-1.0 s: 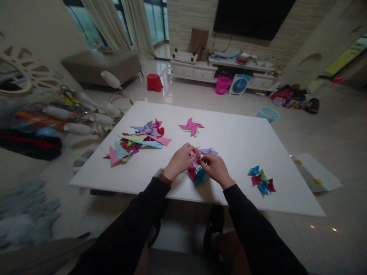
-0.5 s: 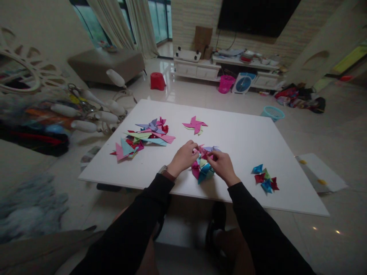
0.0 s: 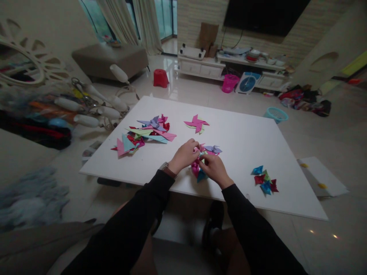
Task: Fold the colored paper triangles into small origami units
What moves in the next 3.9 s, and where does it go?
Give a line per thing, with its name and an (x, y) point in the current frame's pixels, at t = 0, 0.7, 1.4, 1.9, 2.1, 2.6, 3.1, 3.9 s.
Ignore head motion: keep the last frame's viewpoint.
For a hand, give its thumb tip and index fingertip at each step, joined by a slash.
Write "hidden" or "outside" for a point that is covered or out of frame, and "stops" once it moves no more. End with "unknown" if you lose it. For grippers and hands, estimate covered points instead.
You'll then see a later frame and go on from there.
small pink origami unit: (201, 153) (201, 156) (220, 154) (211, 158) (230, 143) (212, 151) (251, 140) (282, 169)
right hand: (199, 162)/(199, 164) (200, 162)/(200, 165) (221, 155)/(221, 159) (211, 159)/(211, 162) (227, 146)/(225, 150) (212, 155)/(212, 158) (246, 146)/(241, 149) (279, 169)/(280, 172)

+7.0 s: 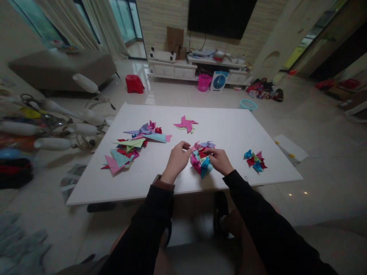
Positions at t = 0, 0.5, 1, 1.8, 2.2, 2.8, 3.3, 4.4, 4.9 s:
small red foil origami unit: (204, 154) (201, 145) (201, 147) (201, 144) (206, 143) (272, 151) (265, 162) stops
left hand: (191, 149)/(191, 148) (202, 147)/(200, 144) (199, 147)/(199, 144) (203, 148)/(200, 145) (210, 147)/(204, 141) (210, 148)/(207, 146) (206, 148)/(205, 147) (170, 145)/(169, 141) (159, 148)/(158, 149)
right hand: (210, 156)/(201, 154) (208, 155)/(199, 151) (206, 149)/(205, 150) (205, 148)/(205, 151) (211, 146)/(210, 149) (273, 152)/(272, 153) (270, 154)/(270, 154) (154, 141)/(154, 141) unknown

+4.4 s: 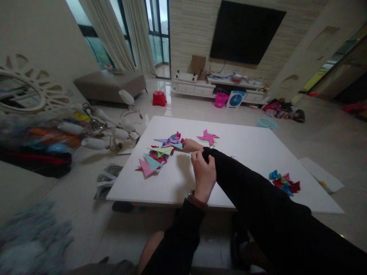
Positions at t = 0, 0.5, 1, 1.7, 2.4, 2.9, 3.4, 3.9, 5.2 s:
small magenta foil origami unit: hidden hidden (174, 160) (242, 160) (252, 159) (249, 162) (243, 158) (247, 161) (247, 160)
left hand: (208, 156)/(207, 152) (198, 158)/(197, 159) (222, 167)/(217, 166) (272, 204)/(277, 197) (298, 224)/(309, 222) (295, 224)/(306, 218) (283, 212)/(287, 204) (293, 229)/(298, 220) (237, 162)/(235, 158)

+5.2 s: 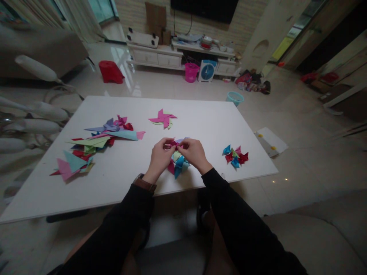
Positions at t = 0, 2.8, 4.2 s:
small magenta foil origami unit: (175, 144) (237, 150) (237, 150)
light blue paper airplane: (127, 135) hidden (173, 141)
left hand: (176, 146)/(175, 141) (108, 140)/(108, 138) (155, 130)/(156, 134)

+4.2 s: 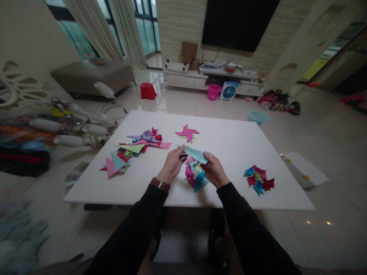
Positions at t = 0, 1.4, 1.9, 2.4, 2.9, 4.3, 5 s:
light blue paper airplane: (196, 155) (206, 151) (209, 150) (208, 148) (210, 150) (227, 142) (227, 143)
left hand: (187, 145)/(186, 149) (199, 156)/(193, 152) (202, 161)/(196, 156) (201, 158)/(195, 154) (203, 165)/(198, 158) (197, 162)/(193, 158) (186, 154)/(182, 152)
right hand: (203, 152)/(204, 156) (216, 147)/(217, 152) (207, 152)/(207, 154) (213, 148)/(213, 153) (225, 148)/(227, 149) (222, 146)/(222, 145) (166, 149)/(166, 147)

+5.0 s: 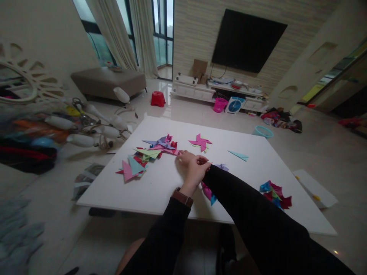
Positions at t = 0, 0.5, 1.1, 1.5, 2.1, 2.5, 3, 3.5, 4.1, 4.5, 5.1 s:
pink paper airplane: (169, 151) (185, 158) (212, 169) (216, 167) (221, 171) (217, 171) (221, 175) (224, 174) (223, 173) (220, 176) (217, 178)
left hand: (211, 164)/(207, 161) (197, 157)/(196, 154) (221, 166)/(216, 164) (222, 163)/(222, 160) (226, 163)/(221, 164) (226, 164)/(223, 165) (229, 165)/(224, 165) (235, 171)/(230, 166) (234, 170)/(228, 164) (230, 169)/(223, 164) (230, 171)/(228, 172)

